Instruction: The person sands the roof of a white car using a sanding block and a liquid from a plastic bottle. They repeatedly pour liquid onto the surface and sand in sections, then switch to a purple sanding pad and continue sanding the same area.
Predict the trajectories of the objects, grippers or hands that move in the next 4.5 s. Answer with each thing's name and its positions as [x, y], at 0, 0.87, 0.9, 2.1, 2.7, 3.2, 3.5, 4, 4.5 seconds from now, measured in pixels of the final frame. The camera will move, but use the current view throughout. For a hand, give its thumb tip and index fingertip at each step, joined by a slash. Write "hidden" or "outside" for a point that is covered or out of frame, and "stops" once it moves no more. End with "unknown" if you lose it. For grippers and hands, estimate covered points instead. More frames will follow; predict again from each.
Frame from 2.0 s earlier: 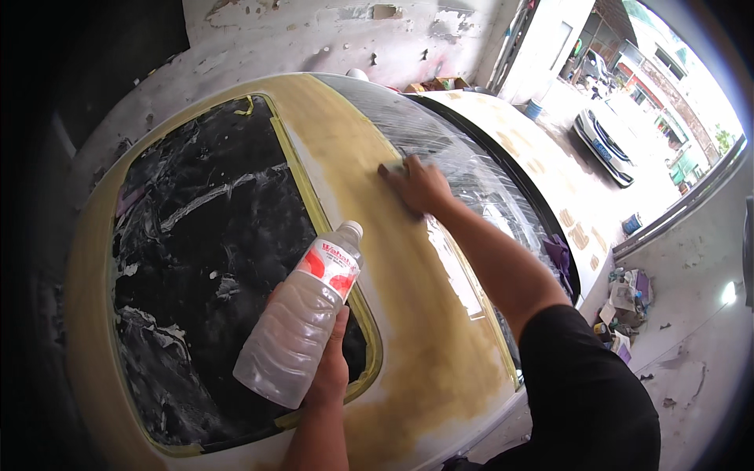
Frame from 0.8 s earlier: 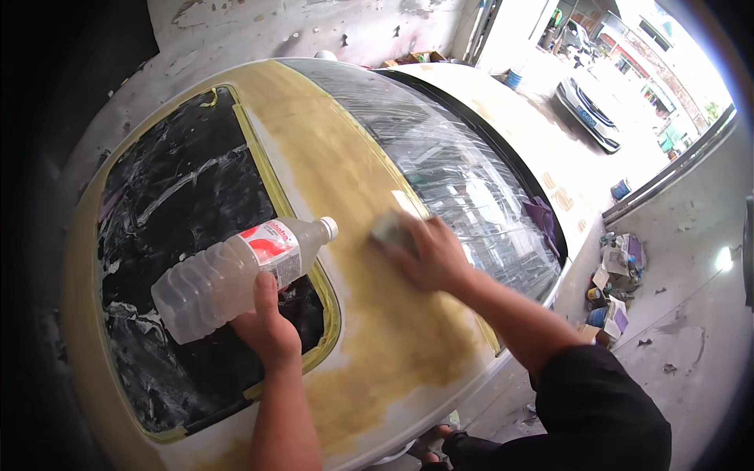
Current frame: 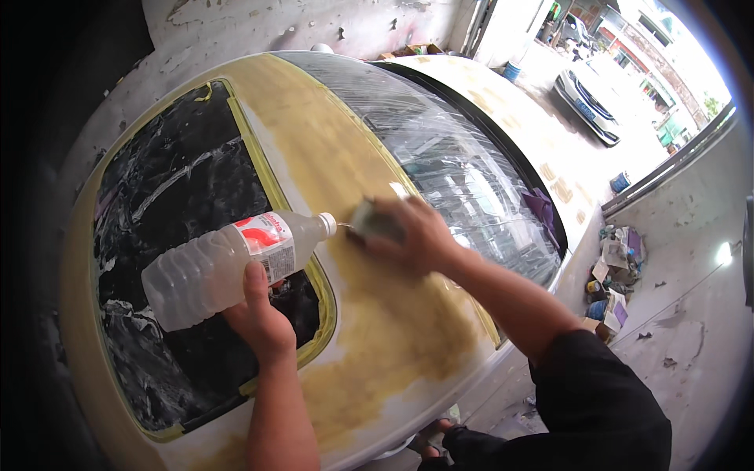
grey sanding block with purple sandpaper: [375, 223] [398, 209] [410, 234] [422, 241] [395, 247] [349, 170] [348, 153] [380, 193] [336, 134]
left hand: [248, 265]/[238, 242] [254, 260]/[241, 239] [256, 260]/[243, 239] [259, 264]/[243, 242] [258, 266]/[236, 244] [266, 267]/[240, 244] [273, 268]/[235, 250] [271, 264]/[241, 246] [263, 261]/[234, 243]
right hand: [372, 243]/[379, 204] [389, 224]/[409, 207] [398, 240]/[416, 219] [407, 243]/[424, 223] [386, 257]/[389, 214] [343, 178]/[357, 152] [342, 165]/[356, 140] [370, 205]/[379, 172] [331, 146]/[351, 126]

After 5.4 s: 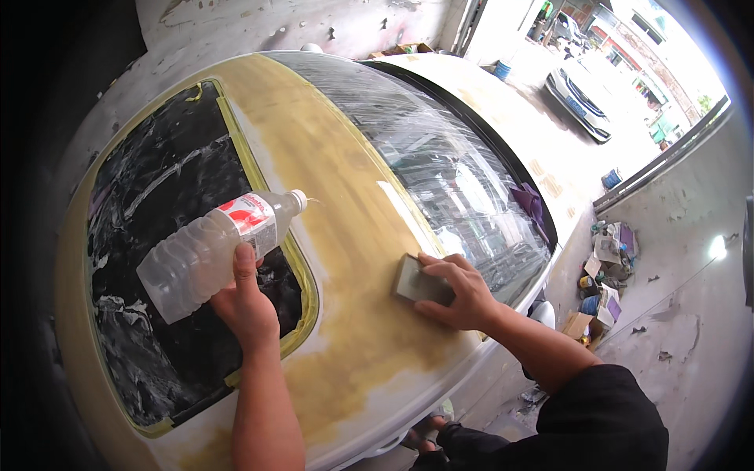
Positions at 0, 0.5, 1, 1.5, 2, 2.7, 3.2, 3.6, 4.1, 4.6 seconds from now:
clear plastic water bottle with red label: [217, 252] [212, 245] [195, 239] [181, 234] [159, 229] [148, 226] [173, 239] [209, 234] [226, 233] [225, 229]
grey sanding block with purple sandpaper: [422, 283] [392, 238] [361, 335] [372, 360] stops
folded purple sanding pad: hidden hidden [550, 234] [550, 234] [550, 234] [552, 225] [524, 233] [432, 229] [353, 201] [361, 250]
left hand: [237, 243]/[225, 227] [229, 239]/[218, 222] [197, 237]/[201, 222] [174, 236]/[182, 224] [139, 246]/[143, 230] [127, 255]/[132, 235] [159, 251]/[171, 236] [197, 242]/[209, 222] [229, 234]/[235, 217] [229, 229]/[239, 216]
right hand: [410, 295]/[415, 254] [388, 255]/[400, 218] [365, 368]/[366, 327] [441, 320]/[446, 289] [528, 238]/[540, 233] [552, 220]/[556, 218] [527, 206]/[507, 206] [420, 182]/[421, 167] [365, 160]/[381, 121] [379, 232]/[397, 199]

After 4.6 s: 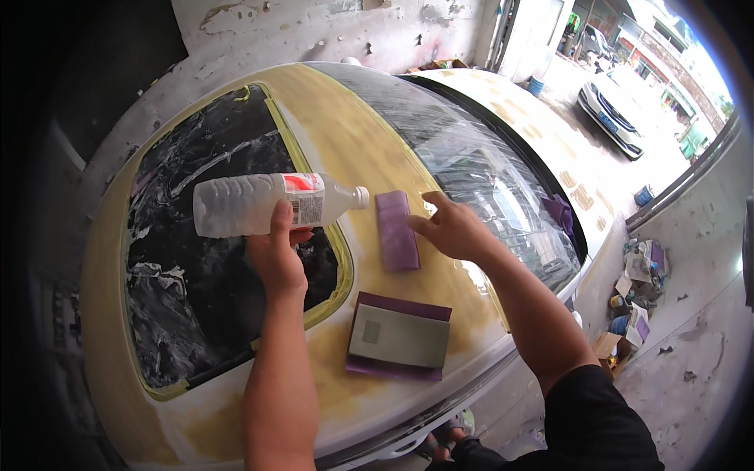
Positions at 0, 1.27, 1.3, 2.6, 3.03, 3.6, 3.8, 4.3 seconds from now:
clear plastic water bottle with red label: [273, 203] [286, 205] [287, 205] [281, 212] [277, 221] [273, 228] [276, 233] [284, 242]
folded purple sanding pad: [397, 231] [397, 243] [398, 242] [412, 221] [409, 217] [360, 142] [382, 171] [334, 98]
left hand: [279, 201]/[286, 195] [293, 206]/[295, 192] [294, 206]/[295, 192] [292, 214]/[285, 197] [304, 219]/[278, 199] [302, 224]/[271, 209] [306, 228]/[276, 217] [320, 236]/[281, 224]
right hand: [414, 221]/[431, 194] [411, 254]/[406, 215] [411, 254]/[406, 214] [418, 234]/[428, 206] [412, 226]/[423, 202] [366, 156]/[378, 141] [390, 181]/[400, 163] [332, 108]/[347, 105]

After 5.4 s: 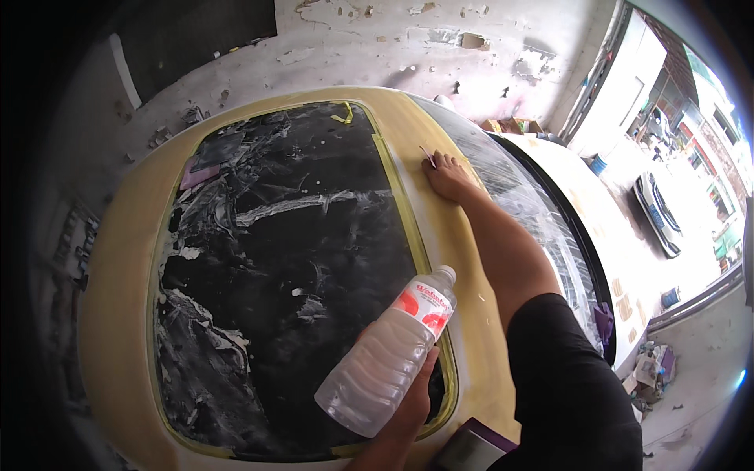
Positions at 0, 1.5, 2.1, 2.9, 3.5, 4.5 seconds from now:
clear plastic water bottle with red label: [386, 354] [368, 350] [357, 342] [365, 343] [371, 342] [366, 334]
folded purple sanding pad: [429, 159] [425, 190] [449, 250] [482, 353] [492, 352] [479, 234]
left hand: [427, 348]/[398, 328] [409, 345]/[374, 320] [397, 336]/[361, 309] [410, 337]/[374, 309] [414, 340]/[372, 309] [406, 335]/[367, 304]
right hand: [428, 168]/[438, 158] [418, 210]/[411, 193] [444, 275]/[437, 242] [472, 345]/[464, 305] [479, 341]/[482, 303] [477, 244]/[492, 231]

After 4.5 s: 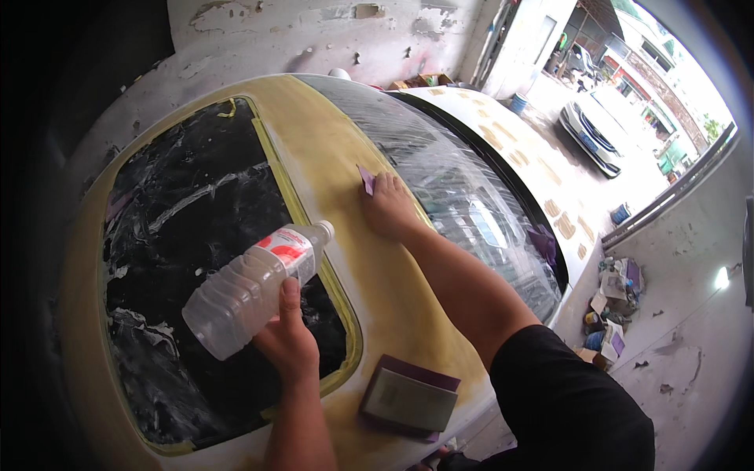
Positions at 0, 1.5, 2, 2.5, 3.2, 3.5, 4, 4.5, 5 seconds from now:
clear plastic water bottle with red label: [253, 290] [235, 264] [241, 268] [247, 270] [259, 286] [260, 294] [262, 298] [258, 288] [252, 269]
folded purple sanding pad: [368, 180] [502, 346] [500, 354] [495, 346] [419, 212] [381, 156] [352, 120] [400, 183] [480, 334]
left hand: [286, 281]/[251, 263] [247, 264]/[244, 251] [255, 266]/[246, 250] [259, 267]/[248, 250] [277, 279]/[265, 263] [284, 288]/[267, 272] [307, 289]/[269, 271] [288, 282]/[270, 267] [267, 265]/[260, 253]
right hand: [365, 190]/[382, 174] [517, 359]/[510, 341] [510, 369]/[499, 342] [498, 356]/[494, 337] [420, 214]/[420, 215] [380, 155]/[384, 157] [347, 126]/[355, 121] [404, 185]/[405, 185] [486, 348]/[480, 338]

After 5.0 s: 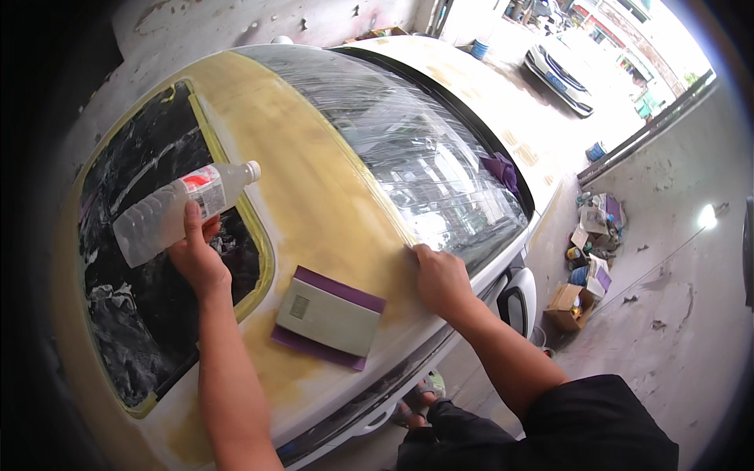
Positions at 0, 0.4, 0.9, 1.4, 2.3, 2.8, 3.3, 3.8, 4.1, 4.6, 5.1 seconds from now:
clear plastic water bottle with red label: [180, 212] [176, 217] [168, 399] [168, 405] [169, 401] [169, 400] [189, 397] [191, 400] [189, 401] [165, 427] [131, 452]
grey sanding block with purple sandpaper: [329, 318] [329, 318] [329, 318] [311, 313] [333, 237] [189, 300] stops
folded purple sanding pad: [415, 252] [455, 283] [367, 301] [383, 290] [412, 269] [247, 265] [387, 312] [336, 335] [424, 284] [293, 363] [226, 409]
left hand: [188, 203]/[189, 198] [175, 216]/[180, 205] [161, 409]/[161, 383] [167, 417]/[165, 396] [167, 411]/[169, 389] [165, 410]/[172, 389] [188, 408]/[188, 384] [186, 412]/[185, 387] [186, 415]/[183, 389] [160, 442]/[159, 419] [127, 459]/[134, 446]
right hand: [423, 266]/[416, 257] [466, 298]/[450, 271] [390, 322]/[366, 306] [335, 356]/[333, 290] [344, 252]/[348, 202] [226, 256]/[191, 211] [387, 331]/[361, 295] [348, 350]/[315, 308] [421, 305]/[401, 257] [303, 386]/[281, 343] [236, 424]/[213, 392]

